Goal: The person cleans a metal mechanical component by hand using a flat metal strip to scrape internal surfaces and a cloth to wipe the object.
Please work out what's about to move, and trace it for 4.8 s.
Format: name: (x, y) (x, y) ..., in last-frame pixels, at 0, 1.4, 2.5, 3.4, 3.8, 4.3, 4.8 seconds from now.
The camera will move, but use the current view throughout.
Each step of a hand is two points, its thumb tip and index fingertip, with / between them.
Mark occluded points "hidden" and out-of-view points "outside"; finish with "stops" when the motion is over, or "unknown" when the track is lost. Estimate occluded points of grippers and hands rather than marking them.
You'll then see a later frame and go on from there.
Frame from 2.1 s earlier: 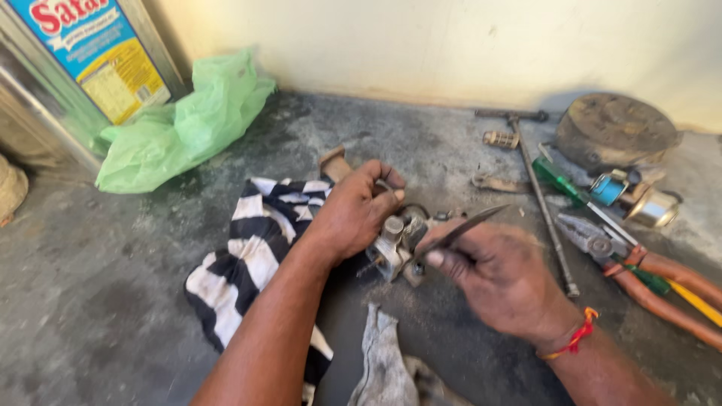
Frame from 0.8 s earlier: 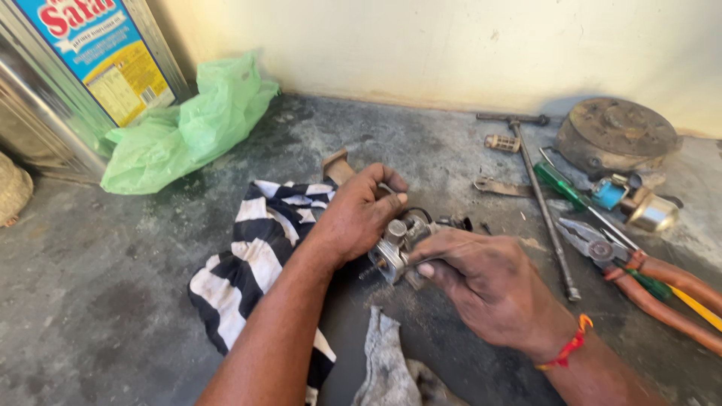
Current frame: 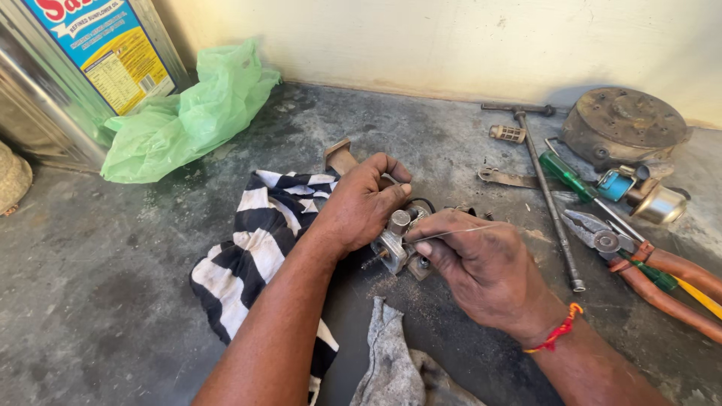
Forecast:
small metal carburetor body: (400, 237) (403, 233) (399, 235) (395, 222) (394, 227) stops
flat metal strip: (451, 232) (470, 252) (507, 212) (523, 185) (496, 186) (475, 195) (496, 165)
left hand: (406, 187)/(404, 184) (405, 188)/(402, 182) (400, 169)/(407, 174) (398, 267)/(382, 182) (405, 274)/(390, 204) (409, 269)/(393, 199) (421, 279)/(391, 203)
right hand: (422, 248)/(416, 238) (420, 253)/(418, 245) (447, 224)/(440, 215) (469, 211)/(466, 196) (447, 215)/(449, 201) (448, 216)/(450, 209) (456, 204)/(454, 201)

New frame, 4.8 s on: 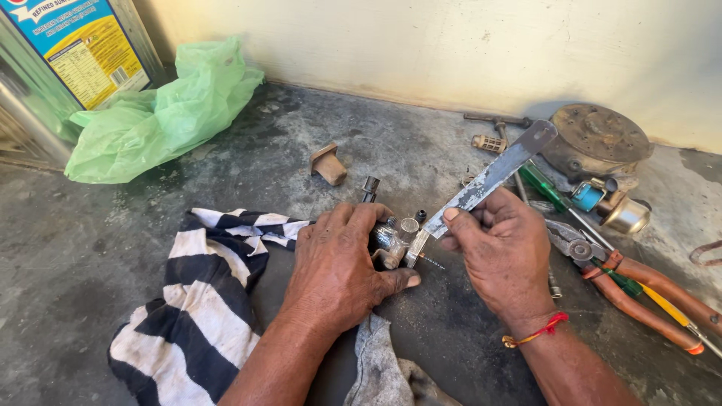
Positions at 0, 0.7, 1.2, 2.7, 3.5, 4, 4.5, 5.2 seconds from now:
small metal carburetor body: (395, 237) (393, 236) (395, 239) (399, 234) (387, 227) (369, 237) (373, 227) (378, 223)
flat metal strip: (491, 178) (479, 188) (481, 190) (525, 182) (468, 205) (483, 196) (491, 217) (501, 201)
left hand: (417, 290)/(386, 212) (409, 281)/(385, 207) (412, 283)/(387, 209) (407, 290)/(389, 204) (404, 213)/(369, 216) (371, 193)/(370, 217) (369, 185)/(371, 205) (394, 201)/(363, 213)
right hand: (451, 214)/(448, 212) (440, 216)/(438, 215) (444, 223)/(444, 226) (481, 213)/(481, 209) (448, 225)/(437, 220) (452, 224)/(449, 223) (443, 226)/(446, 219) (445, 219)/(441, 207)

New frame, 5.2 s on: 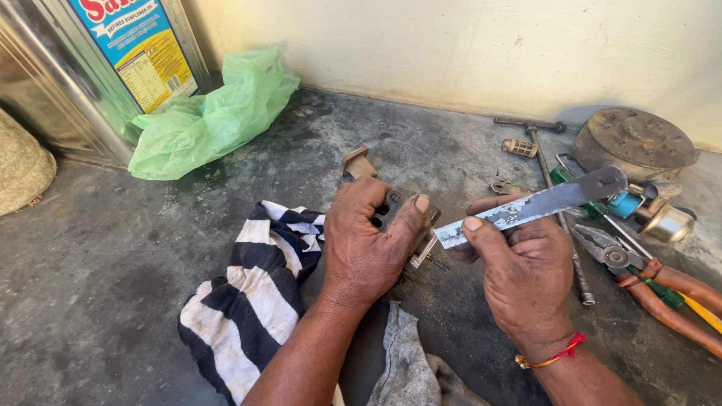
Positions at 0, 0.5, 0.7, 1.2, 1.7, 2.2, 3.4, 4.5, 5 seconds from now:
small metal carburetor body: (406, 226) (405, 224) (409, 226) (402, 222) (401, 223) (403, 224) (393, 230) (391, 230) (387, 227)
flat metal strip: (531, 206) (548, 207) (536, 209) (529, 228) (498, 313) (502, 308) (505, 313) (470, 321) (472, 322)
left hand: (423, 204)/(392, 215) (419, 200)/(389, 215) (422, 203)/(389, 215) (414, 191)/(383, 217) (407, 191)/(374, 215) (407, 192)/(381, 212) (399, 203)/(389, 194) (384, 200)/(378, 195) (374, 194)/(372, 191)
right hand: (474, 223)/(469, 211) (480, 220)/(479, 210) (474, 223)/(472, 211) (472, 223)/(474, 214) (430, 271)/(434, 256) (445, 265)/(439, 259) (436, 271)/(447, 267) (412, 274)/(426, 271) (410, 279)/(425, 274)

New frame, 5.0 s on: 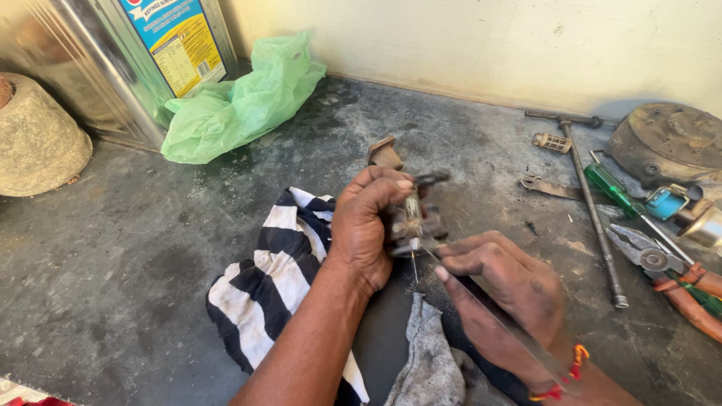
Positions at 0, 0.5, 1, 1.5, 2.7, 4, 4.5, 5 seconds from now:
flat metal strip: (500, 317) (496, 299) (502, 310) (502, 313) (516, 277) (543, 240) (533, 241) (521, 254)
left hand: (402, 185)/(400, 182) (402, 184)/(398, 183) (400, 187)/(399, 182) (405, 184)/(399, 182) (403, 169)/(402, 177) (420, 175)/(437, 162) (412, 175)/(428, 156) (427, 176)/(441, 154)
right hand: (436, 271)/(453, 267) (434, 268)/(440, 257) (429, 275)/(431, 260) (425, 273)/(429, 258) (456, 255)/(456, 239) (467, 243)/(466, 230) (459, 252)/(454, 240) (455, 252)/(456, 242)

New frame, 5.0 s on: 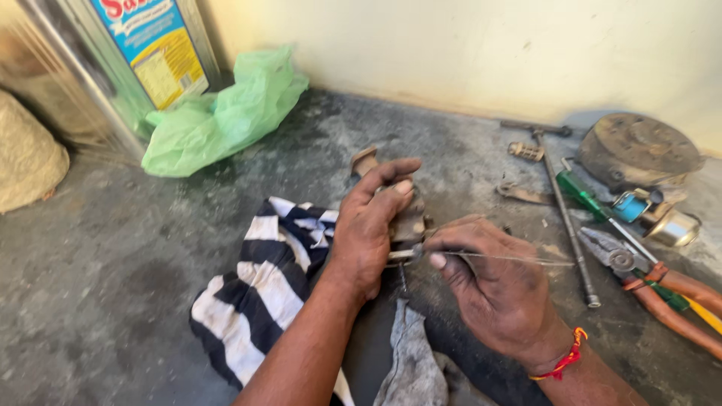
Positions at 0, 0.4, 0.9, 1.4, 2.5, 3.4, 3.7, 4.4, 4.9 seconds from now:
small metal carburetor body: (405, 222) (406, 221) (409, 217) (410, 215) (414, 216) (414, 218) (415, 216) stops
flat metal strip: (496, 256) (499, 258) (526, 202) (513, 196) (510, 191) (506, 191) (504, 192) (500, 196) (498, 191)
left hand: (406, 183)/(420, 162) (404, 182)/(417, 162) (400, 184)/(404, 166) (398, 185)/(401, 169) (406, 185)/(409, 169) stops
right hand: (434, 257)/(435, 246) (435, 255)/(437, 244) (458, 236)/(469, 224) (449, 238)/(469, 225) (449, 237)/(465, 224) (445, 236)/(462, 219) (444, 240)/(459, 220) (446, 238)/(459, 215) (444, 236)/(457, 212)

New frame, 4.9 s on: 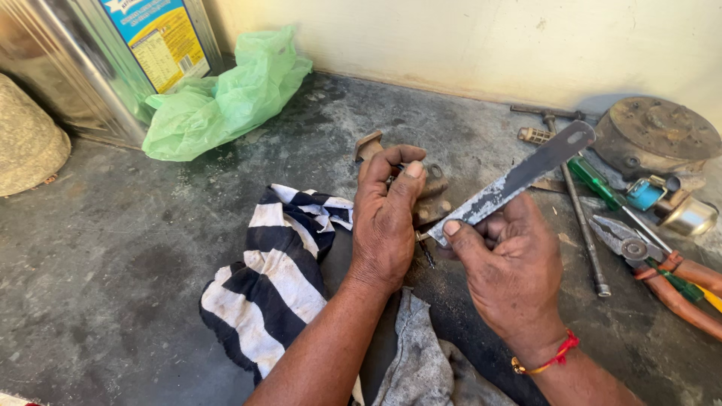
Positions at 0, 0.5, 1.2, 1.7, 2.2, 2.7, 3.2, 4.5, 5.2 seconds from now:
small metal carburetor body: (423, 203) (426, 207) (424, 207) (428, 206) (433, 207) (421, 208) (430, 213) (455, 213) (453, 214)
flat metal strip: (511, 183) (512, 186) (509, 192) (505, 190) (537, 193) (540, 207) (568, 213) (578, 199) (574, 205)
left hand: (415, 172)/(422, 162) (415, 172)/(423, 163) (412, 170)/(421, 160) (422, 172)/(425, 162) (442, 173)/(431, 162) (444, 184)/(421, 162) (417, 175)/(421, 168) (459, 257)/(444, 173) (476, 256)/(450, 170)
right hand: (453, 229)/(467, 205) (455, 231)/(468, 210) (454, 231)/(466, 209) (446, 234)/(460, 208) (475, 224)/(484, 213) (480, 224)/(492, 210) (501, 218)/(497, 199) (509, 216)/(508, 213) (492, 225)/(492, 222)

